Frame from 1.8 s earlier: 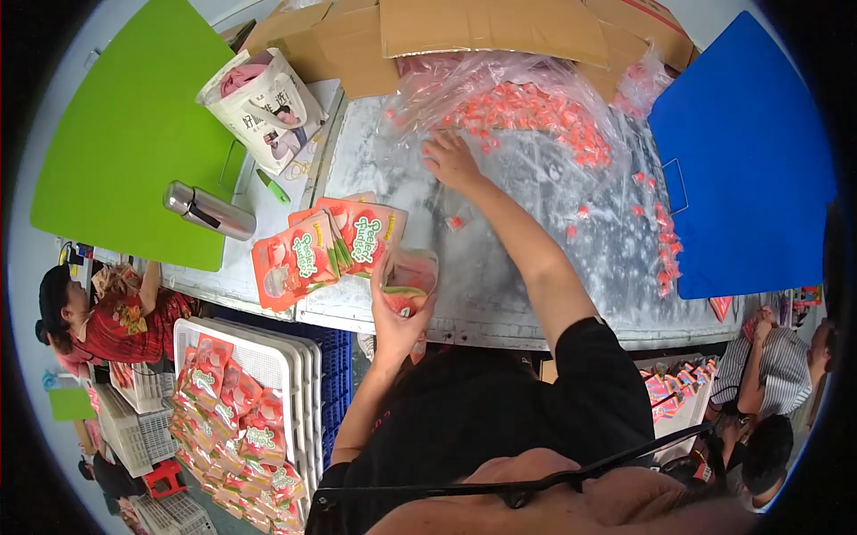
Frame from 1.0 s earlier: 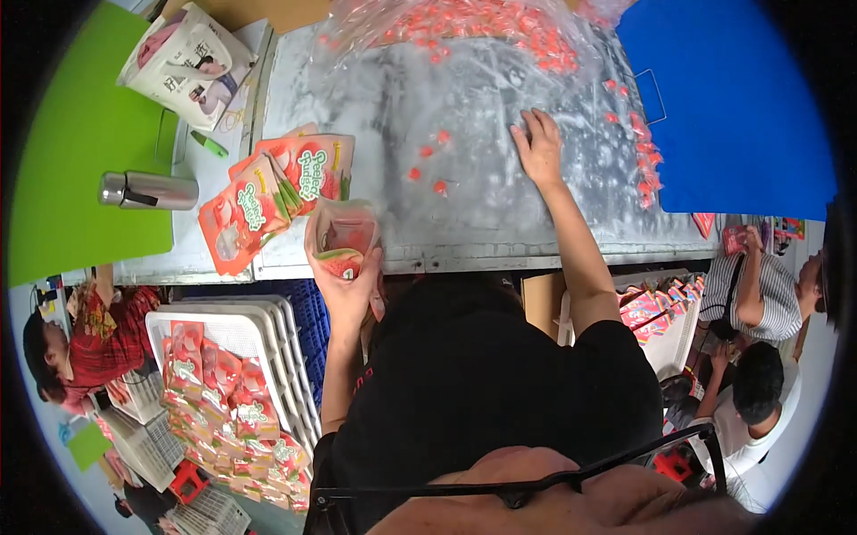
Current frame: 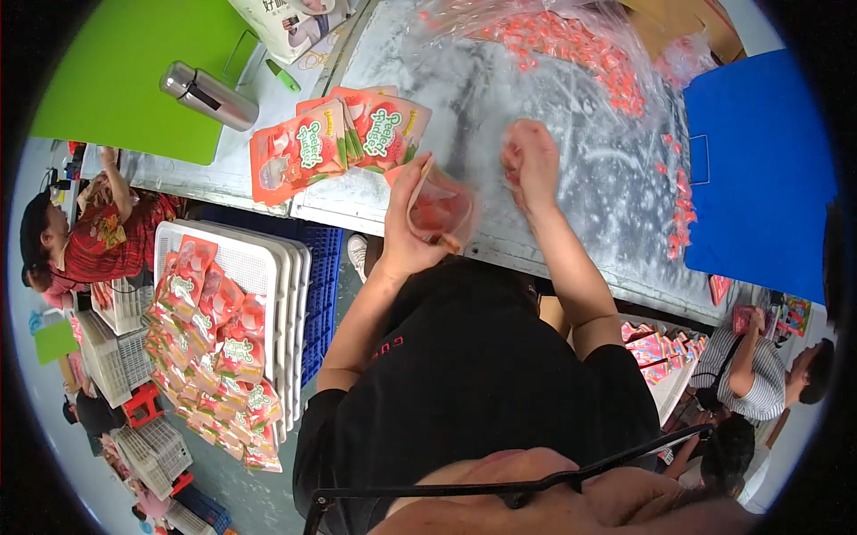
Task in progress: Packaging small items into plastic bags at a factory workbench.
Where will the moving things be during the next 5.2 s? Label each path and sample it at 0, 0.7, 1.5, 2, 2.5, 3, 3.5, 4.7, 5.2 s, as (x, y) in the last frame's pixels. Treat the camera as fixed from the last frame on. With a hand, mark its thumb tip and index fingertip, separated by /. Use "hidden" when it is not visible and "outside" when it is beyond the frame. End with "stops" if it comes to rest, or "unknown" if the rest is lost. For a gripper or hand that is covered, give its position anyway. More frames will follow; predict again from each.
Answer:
red Peeled Fudge pouch: (439, 211) (452, 162) (453, 200) (468, 227) (438, 206) (428, 224) (405, 221) (217, 309) (234, 301)
left hand: (462, 233)/(419, 162) (490, 183)/(430, 128) (479, 222)/(475, 164) (482, 226)/(488, 208) (438, 195)/(441, 175) (405, 180)/(425, 176) (388, 182)/(409, 179) (232, 273)/(202, 284) (250, 268)/(221, 273)
right hand: (515, 130)/(508, 134) (477, 156)/(475, 137) (499, 209)/(491, 211) (506, 215)/(484, 210) (480, 168)/(474, 165) (481, 159)/(476, 159) (448, 159)/(439, 156) (473, 153)/(466, 155) (489, 148)/(483, 147)

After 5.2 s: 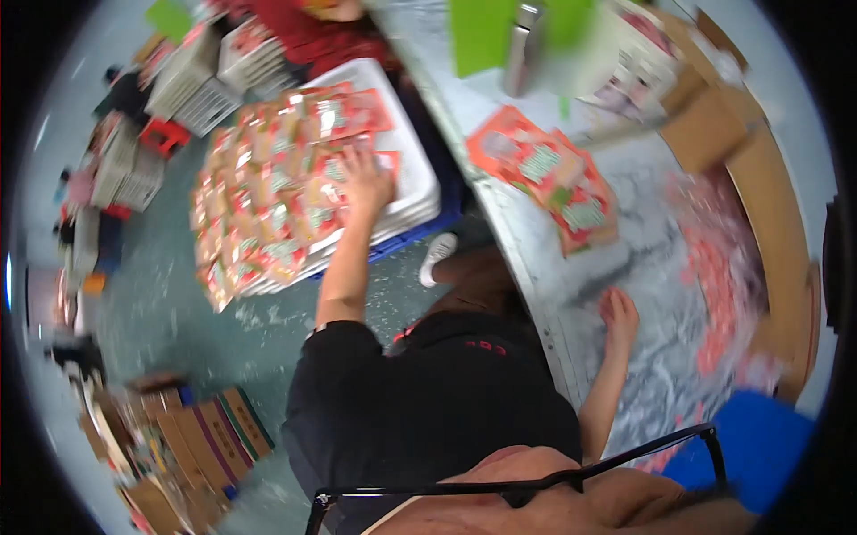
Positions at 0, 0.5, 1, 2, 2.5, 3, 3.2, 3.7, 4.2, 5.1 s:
red Peeled Fudge pouch: (522, 156) (522, 156) (527, 154) (556, 181) (527, 250) (535, 256) (533, 272) (541, 305) (540, 296) (544, 320)
left hand: (385, 170)/(362, 146) (570, 210)/(562, 191) (536, 174)/(528, 173) (551, 195)/(540, 196) (551, 251)/(544, 260) (560, 266)/(548, 271) (563, 272)/(552, 280) (532, 315)/(539, 317) (514, 296)/(515, 292) (513, 343)/(580, 293)
right hand: (614, 293)/(610, 288) (612, 282)/(609, 277) (690, 268)/(695, 265) (637, 260)/(657, 243) (550, 283)/(562, 275) (555, 293)/(563, 289) (553, 296)/(559, 294) (533, 328)/(543, 319) (529, 331)/(534, 331) (524, 336)/(529, 326)

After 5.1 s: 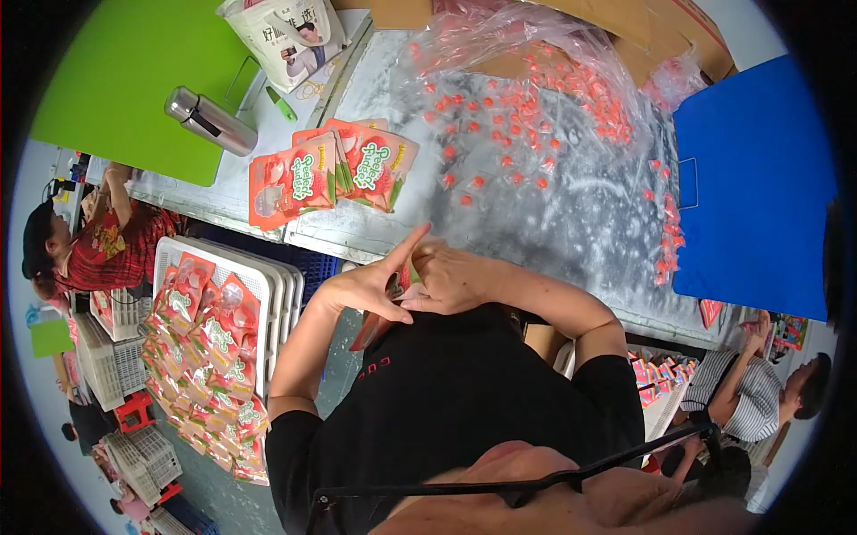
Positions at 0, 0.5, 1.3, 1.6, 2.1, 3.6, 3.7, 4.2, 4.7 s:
red Peeled Fudge pouch: (394, 294) (387, 286) (382, 285) (387, 257) (397, 241) (386, 231) (379, 234) (358, 236) (393, 229)
handful of red wrapped candies: (461, 179) (461, 179) (453, 190) (451, 200) (417, 211) hidden hidden hidden hidden
handful of red wrapped candies: hidden hidden hidden hidden hidden (451, 179) (452, 186) (441, 197) (443, 202)
left hand: (409, 323)/(423, 227) (395, 298)/(396, 232) (382, 297)/(383, 232) (397, 273)/(380, 210) (422, 251)/(401, 188) (399, 251)/(370, 203) (394, 252)/(361, 208) (374, 254)/(336, 214) (407, 250)/(368, 199)
right hand: (413, 308)/(416, 293) (452, 130)/(449, 122) (451, 203)/(447, 162) (444, 210)/(442, 193) (417, 203)/(419, 192) (483, 154)/(472, 136) (481, 161)/(475, 143) (444, 200)/(446, 174) (434, 198)/(433, 192)

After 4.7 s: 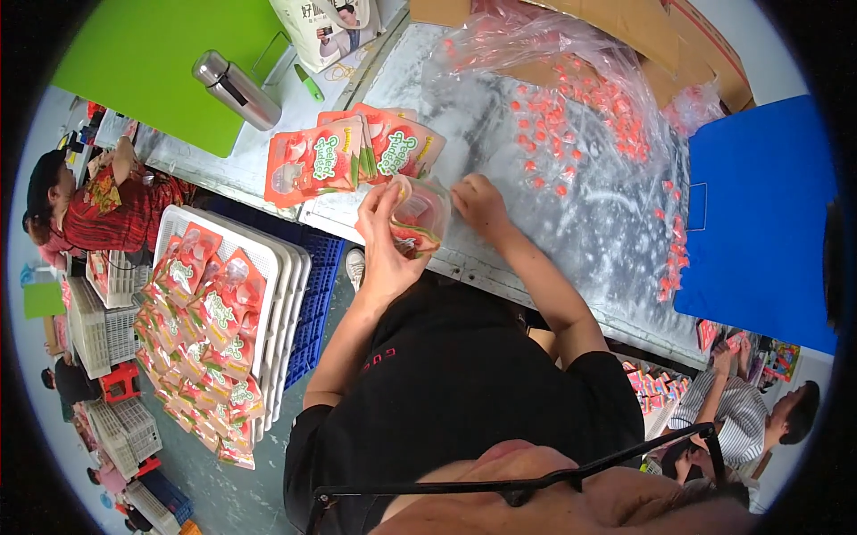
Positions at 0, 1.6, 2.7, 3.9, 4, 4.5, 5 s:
red Peeled Fudge pouch: (416, 218) (426, 211) (448, 221) (447, 199) (453, 211) (440, 226) (431, 221)
handful of red wrapped candies: hidden (506, 168) (494, 206) hidden hidden hidden hidden
left hand: (427, 241)/(397, 185) (434, 233)/(409, 182) (448, 242)/(429, 188) (482, 227)/(412, 183) (479, 242)/(413, 189) (451, 258)/(464, 201) (451, 238)/(448, 189)
right hand: (453, 194)/(454, 187) (503, 168)/(506, 148) (484, 214)/(486, 196) (465, 223)/(458, 200) (472, 230)/(462, 213) (465, 247)/(460, 240) (456, 230)/(457, 228)

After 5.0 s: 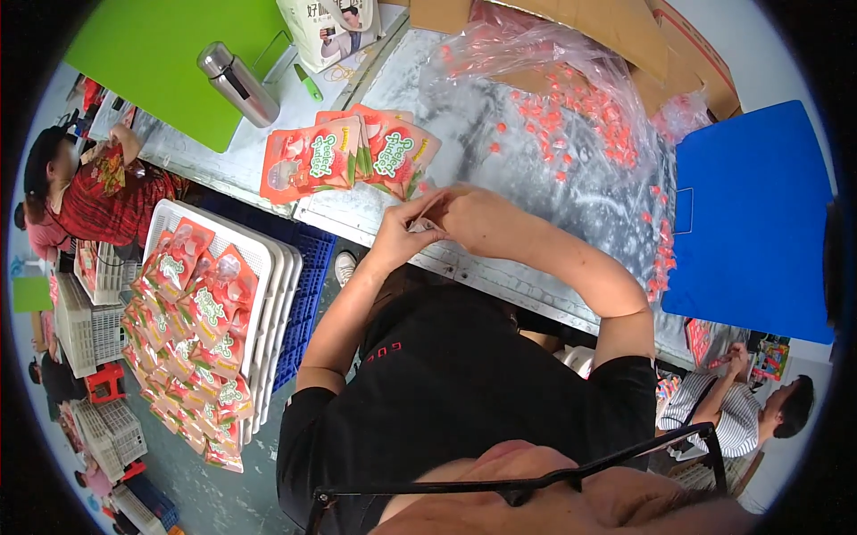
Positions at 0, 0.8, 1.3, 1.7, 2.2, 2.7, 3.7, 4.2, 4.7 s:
red Peeled Fudge pouch: (427, 218) (430, 215) (445, 233) (442, 233) (440, 231) (440, 234) (316, 244) (196, 285) (200, 298)
left hand: (447, 236)/(444, 188) (439, 222)/(439, 197) (422, 204)/(431, 198) (415, 201)/(424, 193) (427, 211)/(429, 200) (426, 208)/(430, 201) (269, 241)/(293, 213) (223, 250)/(195, 252) (221, 273)/(198, 264)
right hand: (452, 227)/(453, 226) (452, 226)/(435, 208) (470, 199)/(468, 199) (471, 203)/(470, 204) (461, 200)/(456, 197) (454, 205)/(447, 196) (393, 176)/(381, 174) (438, 192)/(433, 194) (447, 192)/(444, 192)

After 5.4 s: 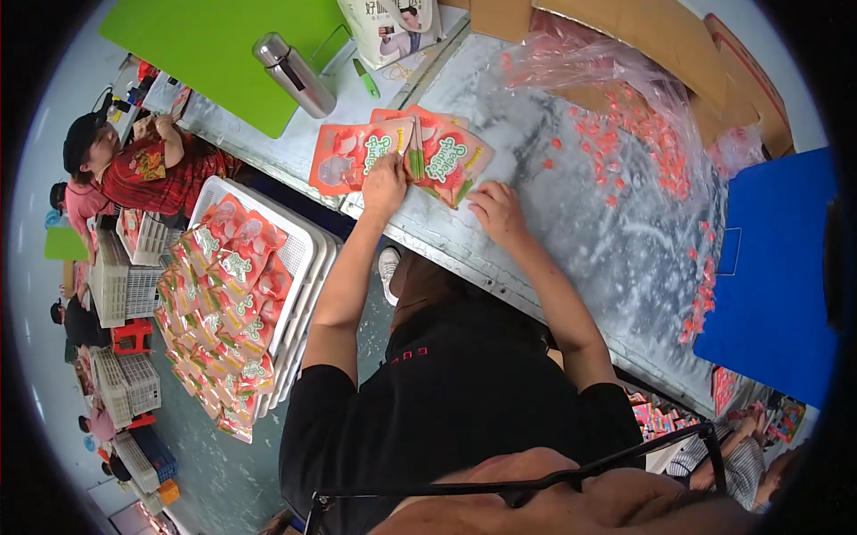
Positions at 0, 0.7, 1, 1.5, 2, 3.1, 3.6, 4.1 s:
red Peeled Fudge pouch: (359, 155) (423, 216) (426, 220) (448, 274) (463, 254) (441, 259) (443, 252) (442, 249)
left hand: (403, 163)/(394, 160) (448, 214)/(439, 220) (453, 218)/(445, 226) (480, 252)/(476, 230) (459, 275)/(472, 228) (436, 276)/(446, 230) (436, 272)/(443, 222) (438, 270)/(443, 216)
right hand: (471, 213)/(469, 194) (466, 235)/(464, 221) (458, 257)/(462, 248) (456, 292)/(459, 279) (506, 221)/(512, 191) (633, 199)/(603, 174) (553, 198)/(570, 179) (545, 199)/(559, 170)

